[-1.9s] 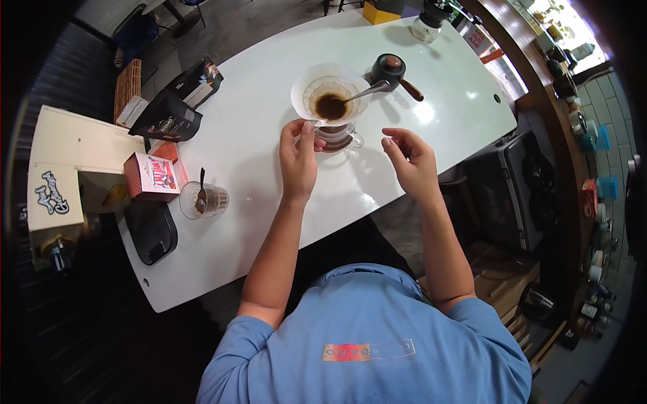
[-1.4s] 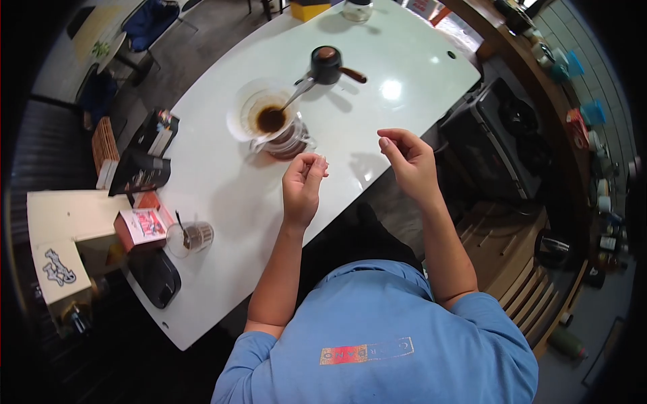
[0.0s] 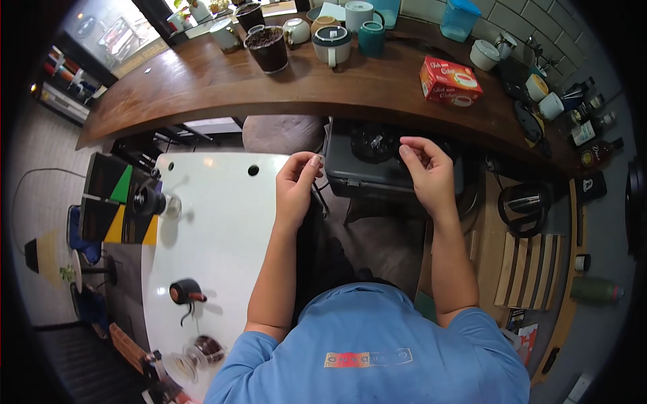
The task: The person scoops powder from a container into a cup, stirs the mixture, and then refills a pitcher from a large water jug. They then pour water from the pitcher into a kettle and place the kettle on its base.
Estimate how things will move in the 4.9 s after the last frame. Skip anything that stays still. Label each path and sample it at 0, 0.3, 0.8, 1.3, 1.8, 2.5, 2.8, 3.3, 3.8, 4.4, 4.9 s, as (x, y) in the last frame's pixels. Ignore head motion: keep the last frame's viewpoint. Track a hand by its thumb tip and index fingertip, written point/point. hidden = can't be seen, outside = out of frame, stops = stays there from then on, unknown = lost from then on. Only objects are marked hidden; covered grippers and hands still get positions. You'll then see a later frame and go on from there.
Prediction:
white mug with gold handle: (359, 16) (359, 16) (360, 18) (357, 14) outside (247, 250) (233, 323) (229, 337) (226, 332) (219, 328) (219, 328)
left hand: (316, 161)/(320, 159) (309, 80)/(315, 81) (354, 7)/(343, 10) (364, 17)/(347, 9) outside (267, 268)/(219, 240) (251, 330)/(213, 318) (242, 338)/(221, 333) (239, 332)/(219, 327) (238, 341)/(234, 349) (223, 244)/(222, 245)
right hand: (402, 148)/(400, 141) (376, 45)/(388, 37) (381, 23)/(381, 16) (374, 14)/(373, 14) outside (257, 219)/(261, 228) (238, 305)/(245, 306) (231, 314)/(242, 319) (228, 306)/(241, 312) (223, 292)/(235, 297) (248, 189)/(253, 194)

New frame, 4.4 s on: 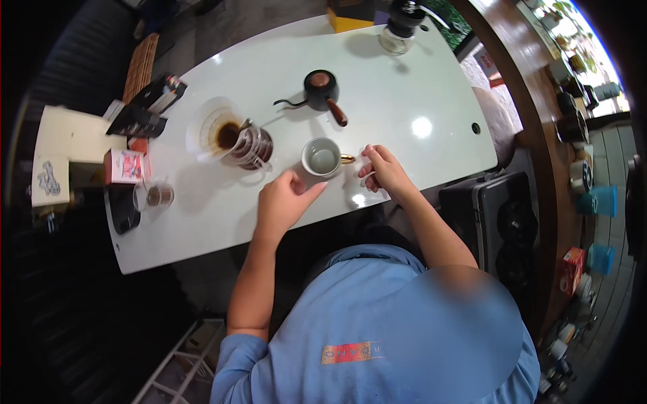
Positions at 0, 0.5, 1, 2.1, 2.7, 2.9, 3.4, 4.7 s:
white mug with gold handle: (574, 83) (574, 83) (570, 77) (577, 38) (460, 88) (435, 102) (425, 110) (423, 112)
left hand: (323, 190)/(298, 187) (483, 155)/(476, 150) (565, 78)/(557, 68) unknown
right hand: (370, 144)/(362, 157) (509, 156)/(501, 158) (580, 90)/(583, 94) unknown

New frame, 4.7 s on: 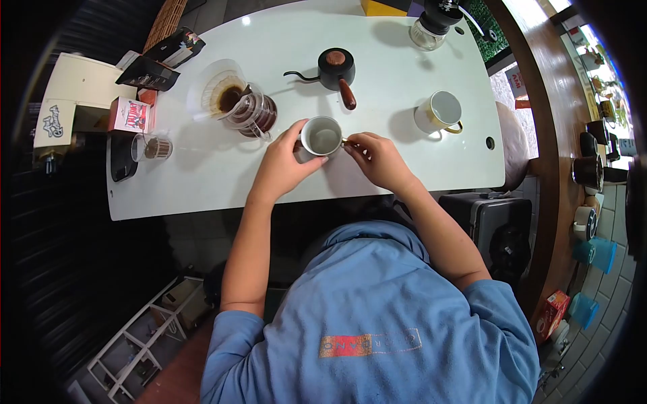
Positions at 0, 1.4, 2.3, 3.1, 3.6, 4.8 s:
white mug with gold handle: (320, 138) (335, 128) stops
translucent blue powder container: (581, 309) (581, 309) (581, 309) (581, 309) (580, 309) (611, 214)
left hand: (325, 159)/(310, 122) (565, 298)/(574, 288) (606, 258)/(613, 248) (601, 261)/(611, 251) (600, 304)/(608, 296) unknown
right hand: (347, 151)/(348, 144) (558, 341)/(560, 337) (601, 256)/(612, 258) (599, 261)/(609, 263) (589, 316)/(596, 325) unknown

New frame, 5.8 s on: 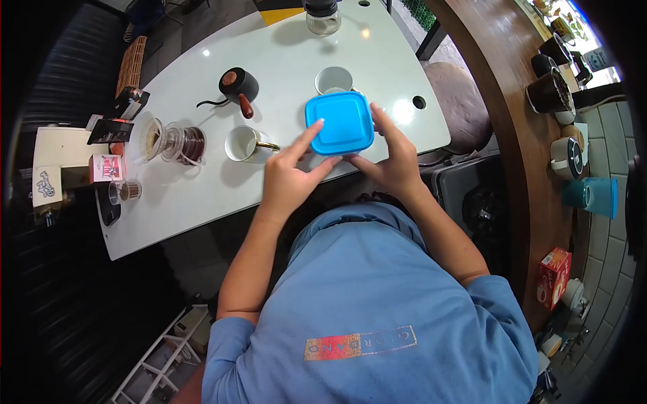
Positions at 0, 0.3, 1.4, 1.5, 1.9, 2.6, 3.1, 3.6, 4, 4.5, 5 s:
blue plastic lid: (339, 123) (339, 123) (335, 127) (335, 128) (335, 123) (271, 168) (289, 187) (283, 173) (288, 177) stops
left hand: (337, 162)/(318, 121) (337, 153)/(323, 92) (313, 164)/(324, 103) (311, 163)/(324, 105) (309, 160)/(320, 104) (258, 208)/(255, 156) (287, 215)/(275, 179) (282, 205)/(272, 175) (266, 162)/(242, 143) (268, 160)/(237, 133) (270, 161)/(234, 135)
right hand: (350, 159)/(369, 107) (351, 156)/(368, 102) (343, 161)/(364, 97) (341, 160)/(360, 97) (341, 161)/(360, 97) (355, 117)/(340, 107) (350, 114)/(343, 111) (355, 124)/(355, 119) (357, 122)/(359, 120) (353, 134)/(357, 132) (353, 127)/(358, 128)

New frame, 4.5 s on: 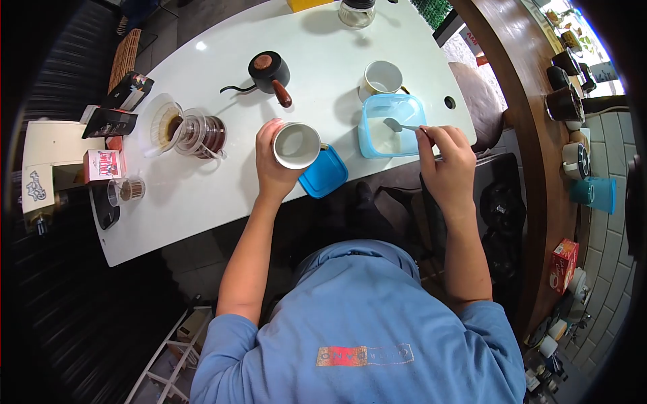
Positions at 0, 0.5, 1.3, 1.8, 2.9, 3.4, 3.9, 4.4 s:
white mug with gold handle: (296, 146) (314, 142) (321, 132) (330, 133) (313, 157) (320, 151) (316, 148) (324, 150)
metal spoon: (404, 126) (401, 128) (411, 122) (436, 103) (420, 121) (396, 135) (414, 122) (430, 107)
left hand: (308, 154)/(278, 123) (315, 156)/(280, 124) (317, 151)/(282, 117) (323, 154)/(294, 113) (325, 166)/(285, 131) (323, 162)/(287, 127) (318, 158)/(283, 126) (328, 162)/(296, 125)
right hand: (421, 134)/(425, 131) (419, 126)/(423, 127) (450, 106)/(449, 117) (499, 90)/(488, 97) (459, 123)/(461, 126) (411, 127)/(417, 130) (456, 102)/(451, 112) (486, 94)/(475, 99)

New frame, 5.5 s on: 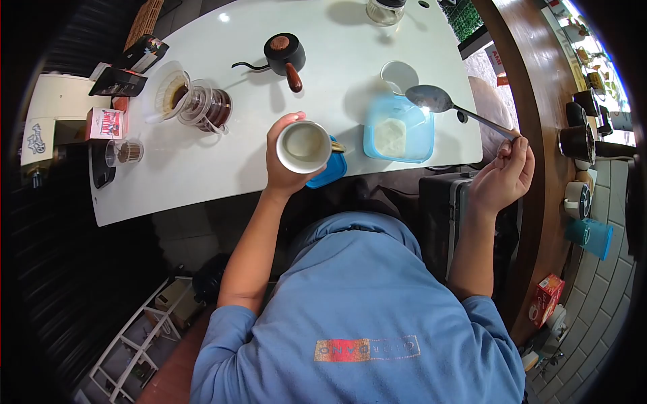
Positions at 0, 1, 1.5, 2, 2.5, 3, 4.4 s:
white mug with gold handle: (303, 147) (306, 142) (307, 144) (321, 142) (310, 150) (279, 155) (270, 126)
blue plastic lid: (330, 167) (330, 167) (330, 167) (330, 167) (330, 167) (330, 167) (377, 162)
metal spoon: (462, 111) (403, 134) (426, 122) (410, 116) (334, 151) (293, 158) (287, 124)
left hand: (327, 157)/(293, 118) (328, 157)/(297, 118) (328, 160)/(300, 118) (337, 161)/(310, 118) (329, 170)/(299, 127) (301, 174)/(267, 135) (293, 146)/(268, 114)
right hand: (523, 143)/(515, 135) (427, 127)/(426, 128) (477, 113)/(467, 118) (486, 113)/(473, 109) (357, 167)/(355, 153) (314, 171)/(313, 151) (375, 210)/(396, 151)

